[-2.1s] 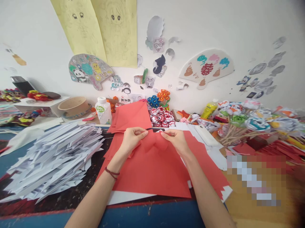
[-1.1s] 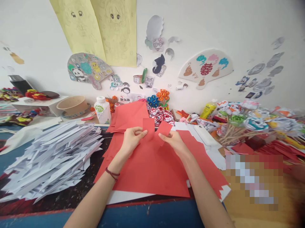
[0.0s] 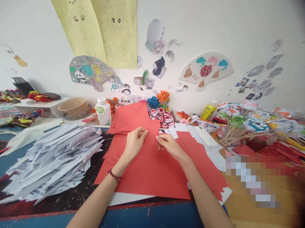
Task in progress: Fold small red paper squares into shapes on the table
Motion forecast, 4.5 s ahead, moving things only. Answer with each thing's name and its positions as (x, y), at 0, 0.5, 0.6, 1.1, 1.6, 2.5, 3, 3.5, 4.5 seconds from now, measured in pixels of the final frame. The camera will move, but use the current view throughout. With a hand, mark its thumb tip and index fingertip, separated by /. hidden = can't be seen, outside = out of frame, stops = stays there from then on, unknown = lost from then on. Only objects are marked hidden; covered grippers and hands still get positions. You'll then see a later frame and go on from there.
small red paper strip: (151, 130) (125, 145) (126, 149) hidden hidden hidden hidden hidden hidden
small red paper strip: (153, 131) (127, 145) (127, 149) hidden hidden hidden hidden hidden hidden
folded red paper square: hidden hidden hidden (159, 143) (159, 145) (160, 140) (156, 133) stops
left hand: (148, 131)/(147, 135) (122, 134)/(118, 136) (125, 136)/(122, 136) (158, 146)/(155, 136) (157, 139)/(156, 138) (159, 140)/(158, 126) (158, 136)/(155, 133) unknown
right hand: (157, 136)/(159, 146) (170, 136)/(167, 136) (172, 138)/(168, 136) (166, 142)/(168, 140) (163, 141)/(165, 136) (162, 139)/(159, 136) (163, 134)/(163, 127) (162, 134)/(162, 136) (162, 134)/(163, 139)

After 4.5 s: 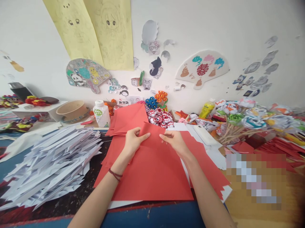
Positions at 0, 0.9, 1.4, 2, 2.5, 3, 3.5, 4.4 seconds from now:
folded red paper square: (153, 136) (153, 136) (152, 138) (151, 140) (149, 144) (152, 137) (152, 133) (155, 154)
left hand: (152, 134)/(148, 134) (152, 134)/(146, 135) (150, 133)/(148, 133) (144, 128)/(144, 132) (141, 126)/(140, 133) (144, 129)/(142, 136) (143, 128)/(140, 136) (145, 143)/(142, 149)
right hand: (160, 135)/(161, 139) (160, 136)/(161, 141) (159, 137)/(162, 144) (159, 138)/(163, 144) (158, 141)/(162, 146) (161, 136)/(164, 142) (162, 133)/(164, 140) (155, 140)/(154, 142)

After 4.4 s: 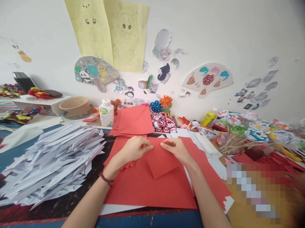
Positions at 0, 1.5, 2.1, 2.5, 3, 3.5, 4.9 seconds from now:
folded red paper square: (161, 158) (157, 165) (146, 150) (154, 147) (160, 147) (153, 138) (151, 162)
red paper square: hidden hidden hidden hidden hidden (162, 156) (169, 165)
left hand: (152, 146)/(148, 152) (154, 145)/(153, 150) (141, 133)/(142, 137) (145, 135)/(148, 134) (147, 150)/(164, 138) (145, 132)/(141, 140) (158, 148)/(158, 151)
right hand: (162, 144)/(160, 146) (160, 149)/(160, 153) (168, 147)/(168, 150) (163, 142)/(162, 147) (167, 138)/(172, 146) (165, 143)/(168, 148) (161, 149)/(160, 154)

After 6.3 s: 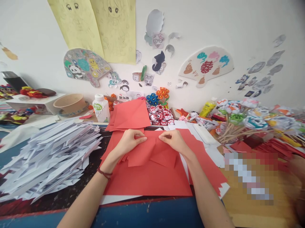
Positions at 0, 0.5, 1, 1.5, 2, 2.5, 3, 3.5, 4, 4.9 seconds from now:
folded red paper square: (142, 152) (144, 148) (144, 147) (144, 147) (145, 150) (146, 134) (154, 138) (153, 137) (155, 132) (154, 141)
left hand: (147, 138)/(144, 141) (140, 140)/(139, 137) (139, 141)/(137, 138) (138, 146)/(134, 136) (138, 152)/(135, 137) (141, 136)/(136, 124) (150, 136)/(145, 128) (146, 133)/(142, 136) (151, 138)/(154, 130) (152, 135)/(152, 136)
right hand: (160, 136)/(160, 140) (156, 137)/(158, 141) (156, 137)/(158, 139) (158, 136)/(158, 139) (158, 137)/(158, 139) (162, 136)/(161, 132) (166, 136)/(163, 135) (166, 127)/(159, 130) (160, 129)/(153, 130) (156, 134)/(157, 136)

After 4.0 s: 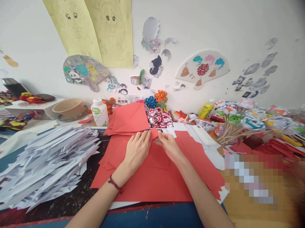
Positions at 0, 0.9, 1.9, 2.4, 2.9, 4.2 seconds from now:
folded red paper square: (152, 135) (152, 145) stops
left hand: (149, 142)/(152, 133) (150, 139)/(150, 139) (151, 140)/(149, 144) (152, 141)/(149, 144) (152, 141)/(149, 145) (152, 141)/(153, 142)
right hand: (158, 132)/(151, 133) (154, 137)/(156, 139) (156, 137)/(156, 141) stops

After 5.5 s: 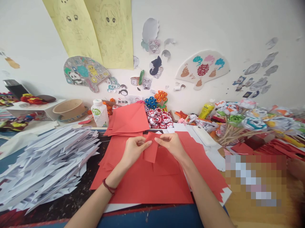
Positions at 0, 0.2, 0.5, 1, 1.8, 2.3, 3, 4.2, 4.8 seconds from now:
folded red paper square: (151, 148) (151, 147) (151, 152) (151, 151) (157, 142) (154, 141) (153, 144) (154, 133) (151, 149)
left hand: (152, 142)/(147, 148) (151, 141)/(149, 145) (148, 137)/(147, 142) (148, 138)/(145, 145) (152, 145)/(149, 148) (147, 139)/(148, 142) (152, 143)/(153, 147) (141, 136)/(142, 138) (146, 144)/(145, 149)
right hand: (156, 139)/(157, 143) (156, 139)/(158, 145) (153, 143)/(159, 149) (154, 142)/(158, 147) (161, 135)/(164, 140) (160, 134)/(161, 140) (155, 140)/(154, 143) (166, 130)/(166, 132) (153, 144)/(151, 148)

